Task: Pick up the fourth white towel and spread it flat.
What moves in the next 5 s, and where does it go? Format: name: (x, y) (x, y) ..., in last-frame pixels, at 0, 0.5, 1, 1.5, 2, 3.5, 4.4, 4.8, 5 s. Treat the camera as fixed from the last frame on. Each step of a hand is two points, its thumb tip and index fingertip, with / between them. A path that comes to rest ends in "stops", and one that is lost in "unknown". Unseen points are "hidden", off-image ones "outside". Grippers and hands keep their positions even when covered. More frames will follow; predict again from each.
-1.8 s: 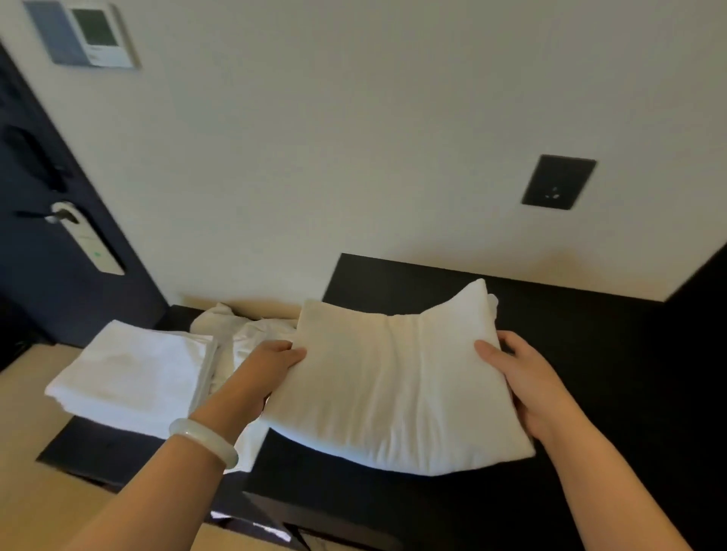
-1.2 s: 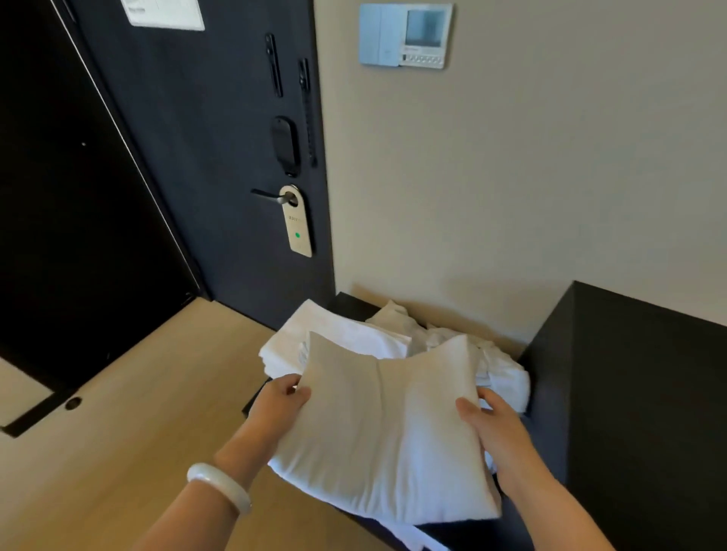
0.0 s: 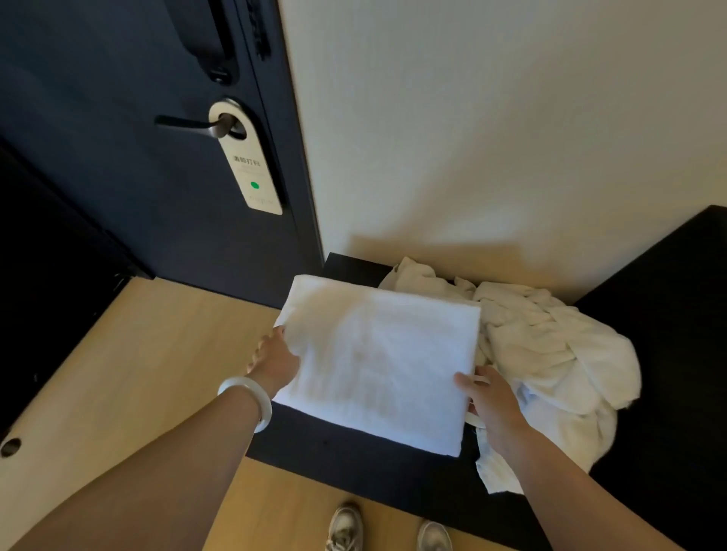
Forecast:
folded white towel: (377, 361) (408, 329) stops
large loose white towel: (557, 369) (557, 369) (546, 370) outside outside outside outside outside outside
left hand: (297, 356)/(280, 328) (464, 354)/(461, 314) (507, 344)/(511, 327) outside unknown
right hand: (456, 378)/(463, 374) (570, 378)/(585, 363) (590, 361)/(597, 345) outside unknown

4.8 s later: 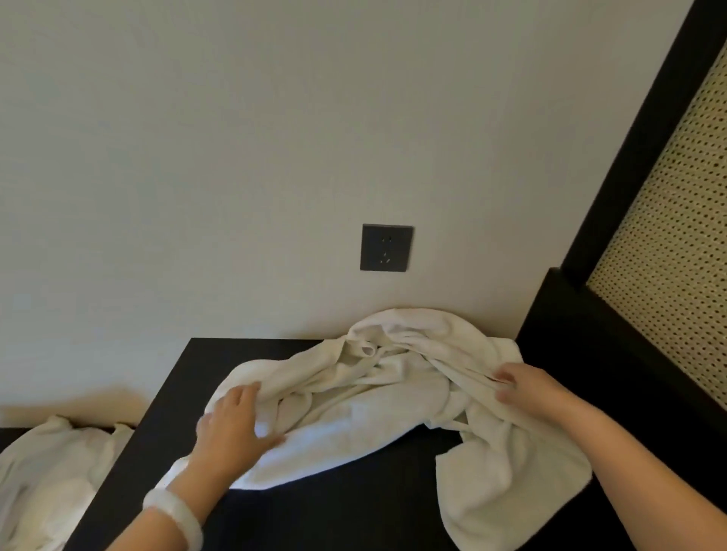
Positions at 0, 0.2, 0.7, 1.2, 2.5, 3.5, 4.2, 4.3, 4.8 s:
large loose white towel: (398, 398) (394, 400) (384, 397) (389, 422) (395, 425) (406, 369) (419, 405) (424, 410) (411, 413)
left hand: (285, 430)/(257, 378) (251, 453)/(223, 394) (197, 289)/(208, 306) (309, 448)/(301, 416) (371, 484)/(376, 467) (387, 277)/(387, 273) (420, 344)/(429, 337) (428, 352)/(439, 346) (430, 355)/(432, 358)
right hand: (495, 390)/(493, 372) (522, 396)/(518, 386) (533, 286)/(555, 291) (462, 405)/(457, 401) (352, 538)/(381, 436) (426, 252)/(446, 262) (447, 341)/(435, 339) (446, 351)/(439, 346) (454, 354)/(443, 357)

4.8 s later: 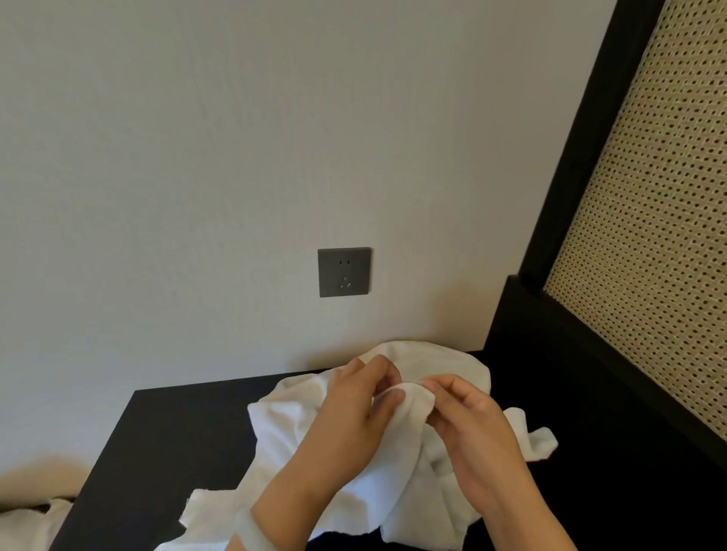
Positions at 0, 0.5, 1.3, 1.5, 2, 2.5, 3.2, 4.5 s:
large loose white towel: (386, 460) (385, 458) (407, 459) (408, 453) (402, 279) (387, 260) (341, 477) (319, 485)
left hand: (400, 391)/(402, 395) (395, 407)/(387, 416) (460, 426)/(444, 415) (411, 421)/(384, 423) (302, 197)/(280, 207) (292, 194)/(264, 183) (261, 419)/(245, 425) (238, 463)/(255, 456)
right hand: (425, 386)/(414, 391) (460, 389)/(465, 380) (514, 385)/(515, 374) (520, 376)/(522, 366) (522, 165)/(535, 158) (548, 123)/(560, 118) (456, 356)/(445, 359) (415, 507)/(417, 518)

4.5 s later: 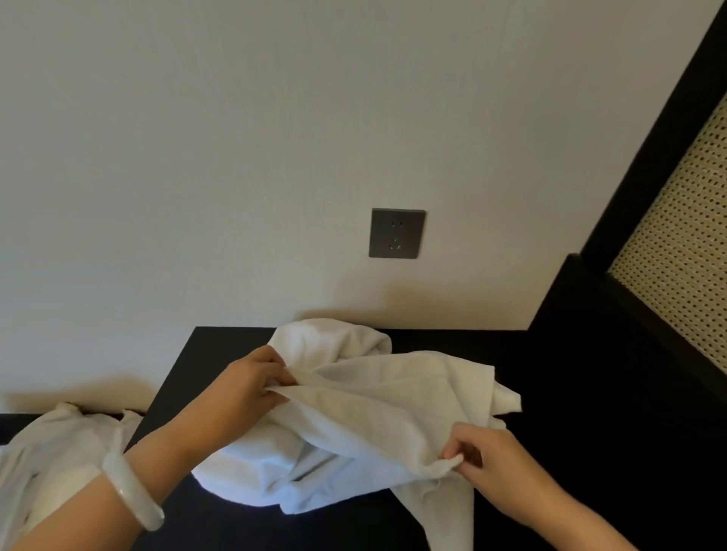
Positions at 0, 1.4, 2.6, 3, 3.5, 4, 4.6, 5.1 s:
large loose white towel: (358, 426) (352, 410) (397, 396) (408, 392) (413, 378) (402, 195) (435, 145) (437, 291)
left hand: (287, 395)/(303, 391) (427, 392)/(422, 392) (363, 410)/(360, 410) (347, 421)/(331, 426) (315, 368)/(301, 380) (257, 13)/(247, 25) (264, 108)/(277, 103) (341, 285)/(331, 279)
right hand: (446, 462)/(448, 471) (444, 392)/(443, 395) (524, 205)/(536, 191) (536, 201)/(551, 185) (577, 194)/(577, 180) (676, 61)/(706, 21) outside (614, 18)/outside

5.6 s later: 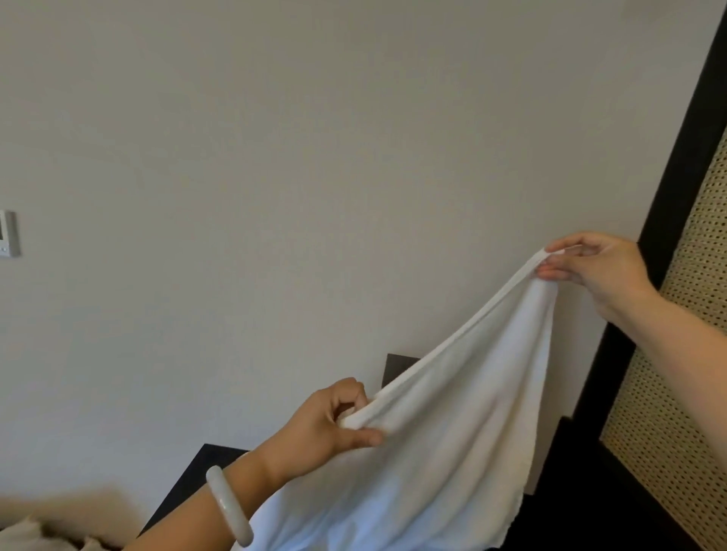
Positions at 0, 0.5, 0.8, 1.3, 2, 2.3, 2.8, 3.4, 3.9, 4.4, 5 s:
large loose white towel: (432, 454) (405, 394) (421, 270) (425, 227) (444, 210) (428, 222) (395, 413) outside outside outside outside
left hand: (385, 442)/(352, 430) (342, 301)/(316, 320) (370, 92)/(347, 115) (369, 46)/(311, 51) (363, 54)/(339, 66) (352, 90)/(334, 92) (309, 305)/(299, 307) outside outside outside outside
right hand: (551, 261)/(549, 253) (575, 261)/(573, 250) (647, 176)/(656, 161) (680, 117)/(689, 109) (694, 119)/(695, 107) (639, 134)/(638, 122) (585, 342)/(586, 338) outside outside outside outside

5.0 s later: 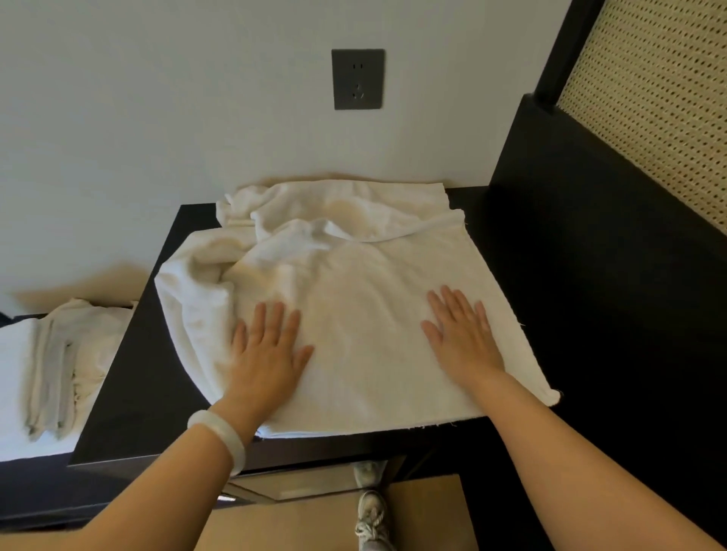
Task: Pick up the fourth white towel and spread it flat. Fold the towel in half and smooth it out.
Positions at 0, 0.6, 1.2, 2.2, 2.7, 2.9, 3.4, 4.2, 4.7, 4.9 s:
large loose white towel: (346, 307) (397, 297) (389, 303) (366, 312) (336, 318) (339, 319) (341, 317) (345, 315) (334, 315) (334, 315)
left hand: (307, 341)/(292, 308) (249, 355)/(248, 329) (216, 357)/(195, 329) (181, 425)/(168, 409) (163, 437)/(152, 435) (173, 449)/(178, 420) (180, 439)/(183, 416) (195, 326)/(182, 345) (213, 326)/(196, 318) (236, 359)/(224, 331)
right hand: (429, 319)/(434, 289) (357, 332)/(361, 309) (341, 343)/(339, 310) (339, 348)/(337, 313) (336, 351)/(339, 314) (336, 351)/(339, 314) (336, 351)/(338, 314) (336, 350)/(338, 313) (327, 353)/(328, 315) (320, 359)/(328, 317)

